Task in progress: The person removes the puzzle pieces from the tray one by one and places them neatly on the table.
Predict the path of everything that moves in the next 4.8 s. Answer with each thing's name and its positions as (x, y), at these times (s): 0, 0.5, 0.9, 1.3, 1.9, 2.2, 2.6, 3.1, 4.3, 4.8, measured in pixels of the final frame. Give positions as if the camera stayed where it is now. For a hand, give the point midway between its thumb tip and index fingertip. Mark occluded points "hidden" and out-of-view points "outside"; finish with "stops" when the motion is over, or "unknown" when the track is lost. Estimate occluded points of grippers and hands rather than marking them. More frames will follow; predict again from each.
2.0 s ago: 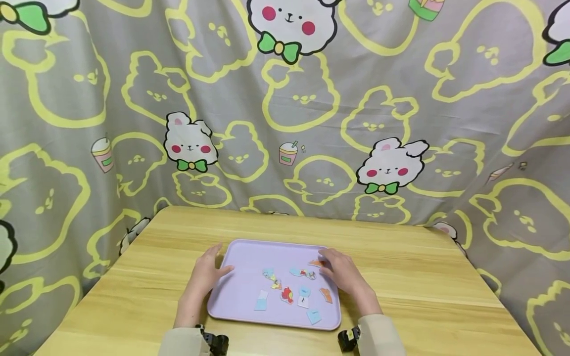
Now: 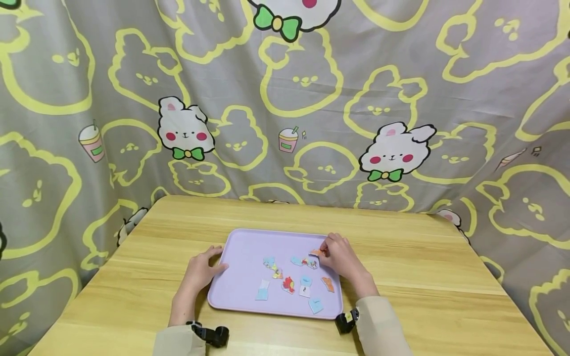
orange puzzle piece: (318, 253) (317, 249) (319, 247) (322, 248) (327, 249) (329, 249) (334, 250) (341, 253) (350, 257) (349, 257)
right hand: (322, 257) (317, 254) (318, 254) (322, 254) (328, 254) (332, 255) (337, 256) (343, 257) (354, 261) (354, 263)

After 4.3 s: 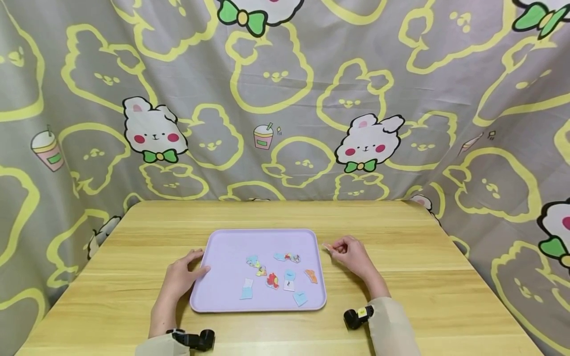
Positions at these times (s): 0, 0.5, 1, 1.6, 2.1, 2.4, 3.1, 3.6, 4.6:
orange puzzle piece: (312, 276) (312, 276) (312, 276) (312, 276) (312, 276) (312, 276) (312, 276) (311, 274) (307, 260)
right hand: (334, 252) (335, 254) (335, 254) (330, 252) (319, 257) (314, 262) (311, 278) (311, 278) (306, 265)

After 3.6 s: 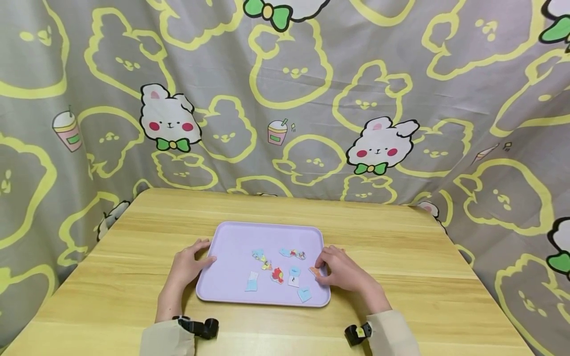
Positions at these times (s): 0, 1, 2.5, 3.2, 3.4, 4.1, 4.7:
orange puzzle piece: (316, 272) (313, 258) (329, 254) (341, 253) (344, 253) (351, 254) (354, 255)
right hand: (317, 276) (313, 262) (330, 258) (342, 258) (347, 258) (355, 258) (358, 259)

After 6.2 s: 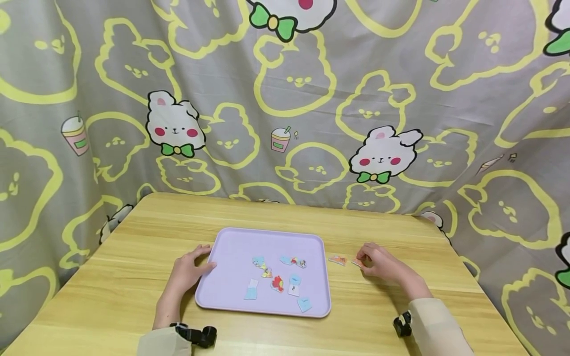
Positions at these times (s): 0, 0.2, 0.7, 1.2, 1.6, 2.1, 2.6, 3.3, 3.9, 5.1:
blue and white puzzle piece with dark mark: (295, 286) (295, 286) (295, 286) (295, 286) (295, 286) (295, 286) (295, 286) (295, 286) (293, 282) (295, 265)
right hand: (363, 266) (362, 266) (361, 266) (353, 265) (339, 265) (321, 268) (304, 278) (294, 287) (292, 286) (296, 270)

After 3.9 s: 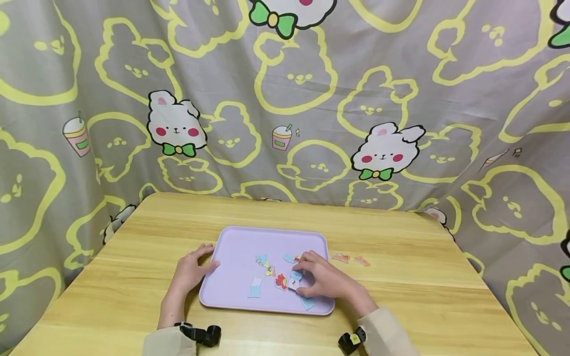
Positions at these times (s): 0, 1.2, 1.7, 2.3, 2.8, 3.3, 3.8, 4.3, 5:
blue and white puzzle piece with dark mark: (296, 280) (298, 264) (306, 261) (322, 256) (330, 253) (339, 252) (348, 250) (353, 250) (363, 250)
right hand: (295, 284) (299, 268) (307, 265) (322, 260) (330, 258) (340, 256) (349, 255) (355, 254) (365, 254)

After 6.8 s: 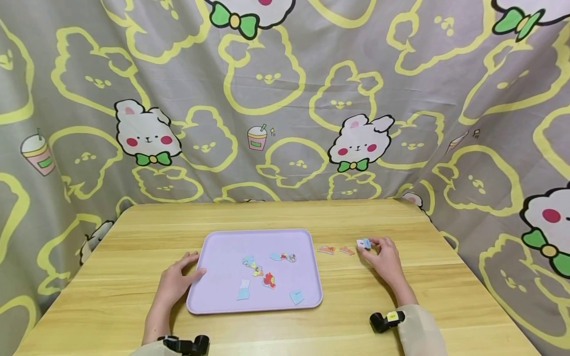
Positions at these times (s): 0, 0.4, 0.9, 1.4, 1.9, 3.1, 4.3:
right hand: (367, 246) (368, 248) (367, 249) (366, 249) (366, 248) (314, 264) (293, 296)

